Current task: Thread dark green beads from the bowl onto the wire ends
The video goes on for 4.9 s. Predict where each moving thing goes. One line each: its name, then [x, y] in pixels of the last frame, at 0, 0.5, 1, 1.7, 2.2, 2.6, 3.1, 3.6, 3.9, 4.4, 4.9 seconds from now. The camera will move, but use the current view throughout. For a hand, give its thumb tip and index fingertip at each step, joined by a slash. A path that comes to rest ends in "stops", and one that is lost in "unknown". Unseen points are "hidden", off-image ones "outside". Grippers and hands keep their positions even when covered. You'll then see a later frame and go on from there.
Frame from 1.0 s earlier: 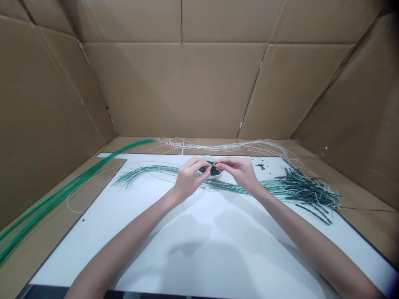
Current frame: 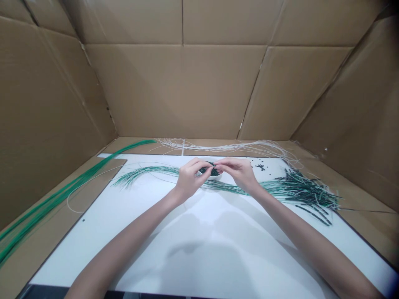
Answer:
thin wire strung with dark green beads: [212, 164] [211, 165] [212, 164] [212, 163] [213, 164] [213, 164] [213, 164] [213, 165] [213, 164] [212, 165] [203, 160]
left hand: [210, 168]/[212, 169] [212, 170]/[214, 164] [211, 169]/[212, 166] [210, 165]/[209, 165] [212, 167]/[211, 166] [211, 168]/[212, 167] [211, 168]/[213, 168] [211, 168]/[214, 168] [212, 168]/[213, 168] [213, 169]/[214, 165] [204, 163]/[204, 163]
right hand: [217, 167]/[215, 166] [216, 168]/[215, 168] [218, 167]/[215, 167] [221, 165]/[218, 161] [219, 167]/[217, 163] [219, 168]/[218, 163] [218, 169]/[217, 164] [218, 169]/[217, 164] [219, 169]/[217, 165] [217, 168]/[214, 168] [212, 161]/[209, 160]

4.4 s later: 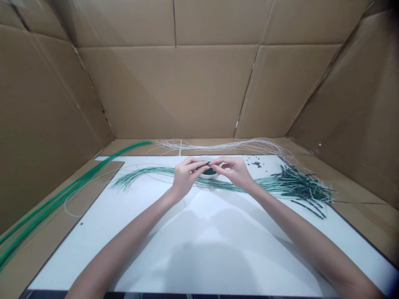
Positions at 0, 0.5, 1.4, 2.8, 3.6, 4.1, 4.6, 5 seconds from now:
thin wire strung with dark green beads: [207, 164] [199, 160] [196, 160] [210, 166] stops
left hand: [208, 168]/[209, 164] [199, 162]/[200, 163] [197, 160]/[196, 161] [207, 169]/[208, 171] [207, 170]/[208, 172] [208, 170]/[209, 172] [211, 170]/[213, 165] [212, 169]/[210, 169]
right hand: [212, 167]/[209, 167] [207, 160]/[205, 160] [207, 164]/[207, 163] [217, 167]/[215, 169] stops

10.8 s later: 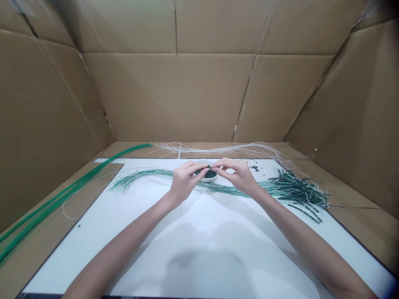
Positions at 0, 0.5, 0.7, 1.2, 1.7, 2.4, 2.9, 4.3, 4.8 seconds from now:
thin wire strung with dark green beads: [208, 167] [206, 167] [197, 161] [195, 166] [197, 167] [206, 166] stops
left hand: [206, 172]/[209, 168] [205, 170]/[204, 171] [196, 164]/[198, 164] [196, 167]/[196, 167] [197, 169]/[198, 170] [202, 170]/[204, 170] [203, 170]/[205, 171] [205, 171]/[207, 172] [209, 174]/[210, 173]
right hand: [215, 170]/[210, 170] [212, 168]/[209, 169] [207, 167]/[203, 166] [206, 171]/[204, 174] [206, 169]/[204, 171] [212, 168]/[210, 170] [212, 169]/[210, 169] [214, 170]/[210, 171] [215, 171]/[211, 174]

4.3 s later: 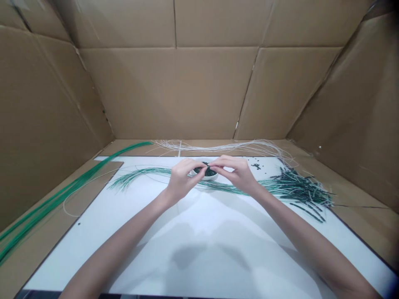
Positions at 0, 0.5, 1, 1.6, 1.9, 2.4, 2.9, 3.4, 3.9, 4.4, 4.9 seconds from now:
left hand: [205, 169]/[207, 170] [209, 172]/[210, 171] [202, 169]/[205, 154] [199, 164]/[199, 158] [201, 163]/[200, 161] [197, 164]/[197, 163] [195, 165]/[198, 162] [199, 162]/[197, 163] [199, 163]/[202, 160] [202, 166]/[202, 165] [200, 166]/[200, 165]
right hand: [214, 168]/[209, 169] [215, 169]/[211, 172] [221, 162]/[218, 165] [224, 156]/[222, 160] [223, 157]/[221, 160] [224, 156]/[222, 160] [224, 157]/[220, 161] [223, 157]/[221, 160] [223, 157]/[219, 161] stops

